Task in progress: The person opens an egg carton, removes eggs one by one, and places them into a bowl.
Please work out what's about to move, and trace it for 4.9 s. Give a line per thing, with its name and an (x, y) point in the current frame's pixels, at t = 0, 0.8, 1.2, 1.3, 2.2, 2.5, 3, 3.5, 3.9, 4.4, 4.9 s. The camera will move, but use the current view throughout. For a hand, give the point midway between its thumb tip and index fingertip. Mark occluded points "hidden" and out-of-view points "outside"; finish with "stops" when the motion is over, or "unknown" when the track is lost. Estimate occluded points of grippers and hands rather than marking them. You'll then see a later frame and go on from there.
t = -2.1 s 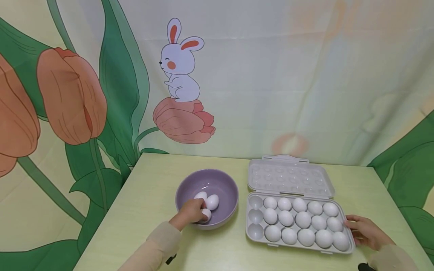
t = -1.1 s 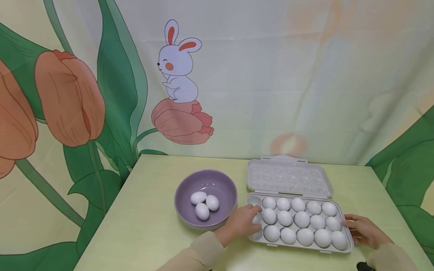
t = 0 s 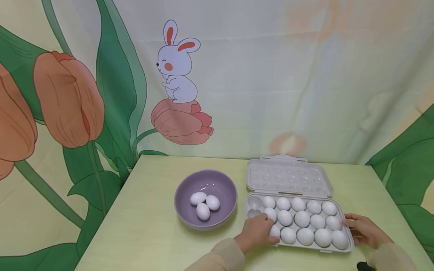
white egg: (273, 233) (271, 223) (254, 211) (250, 208) (219, 200) (218, 202) (216, 205) stops
left hand: (262, 223) (262, 214) (248, 203) (243, 200) (217, 194) (214, 196) (213, 200) stops

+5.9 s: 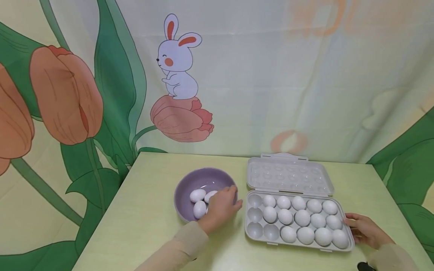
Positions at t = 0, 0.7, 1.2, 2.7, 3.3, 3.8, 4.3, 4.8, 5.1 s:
white egg: (270, 215) (270, 214) (270, 213) (223, 186) (201, 189) (196, 193) (193, 196) stops
left hand: (231, 191) (260, 206) (260, 205) (219, 182) (199, 185) (194, 189) (192, 191) stops

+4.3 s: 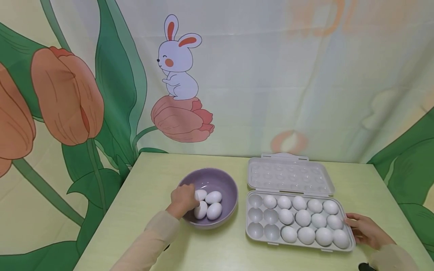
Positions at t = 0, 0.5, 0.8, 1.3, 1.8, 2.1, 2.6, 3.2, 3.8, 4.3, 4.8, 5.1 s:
white egg: (270, 202) (270, 202) (270, 202) (270, 202) (270, 202) (270, 202) (270, 202) (270, 202) (271, 202) (271, 202) (269, 193) (259, 180)
left hand: (193, 192) (191, 193) (190, 194) (190, 196) (191, 196) (192, 196) (193, 197) (232, 185) (262, 192) (262, 194) (261, 188) (252, 177)

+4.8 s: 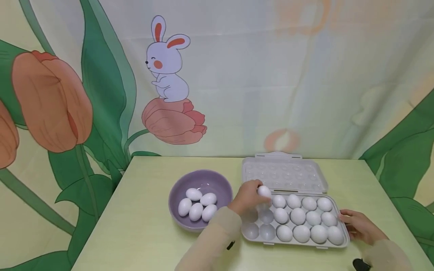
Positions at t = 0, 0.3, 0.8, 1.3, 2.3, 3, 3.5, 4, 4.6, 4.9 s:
white egg: (264, 193) (253, 180) (226, 168) (219, 186) (222, 197) (224, 199) (224, 200) (224, 199) (220, 200) (220, 200)
left hand: (256, 188) (246, 177) (222, 166) (215, 180) (218, 190) (219, 193) (219, 195) (219, 194) (219, 187) (228, 182)

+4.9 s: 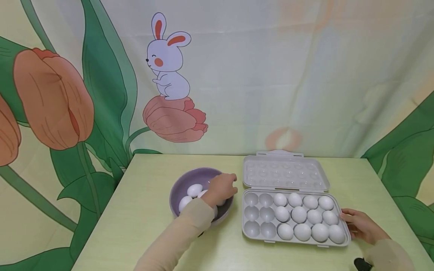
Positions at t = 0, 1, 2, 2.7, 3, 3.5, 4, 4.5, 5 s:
white egg: (285, 231) (289, 231) (288, 229) (265, 200) (234, 183) (215, 181) (214, 182) (215, 184) (215, 185)
left hand: (229, 181) (278, 223) (281, 215) (259, 191) (231, 175) (213, 173) (211, 174) stops

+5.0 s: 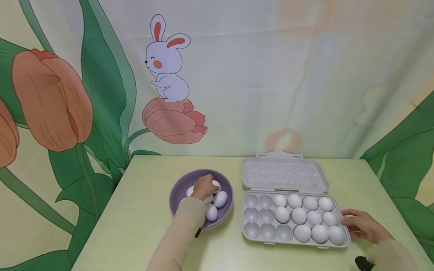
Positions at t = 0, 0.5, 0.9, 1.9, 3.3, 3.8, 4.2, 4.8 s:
white egg: (282, 215) (282, 215) (282, 215) (282, 215) (282, 215) (283, 215) (283, 204) (261, 178)
left hand: (211, 178) (212, 180) (210, 180) (217, 174) (270, 205) (270, 207) (270, 198) (251, 176)

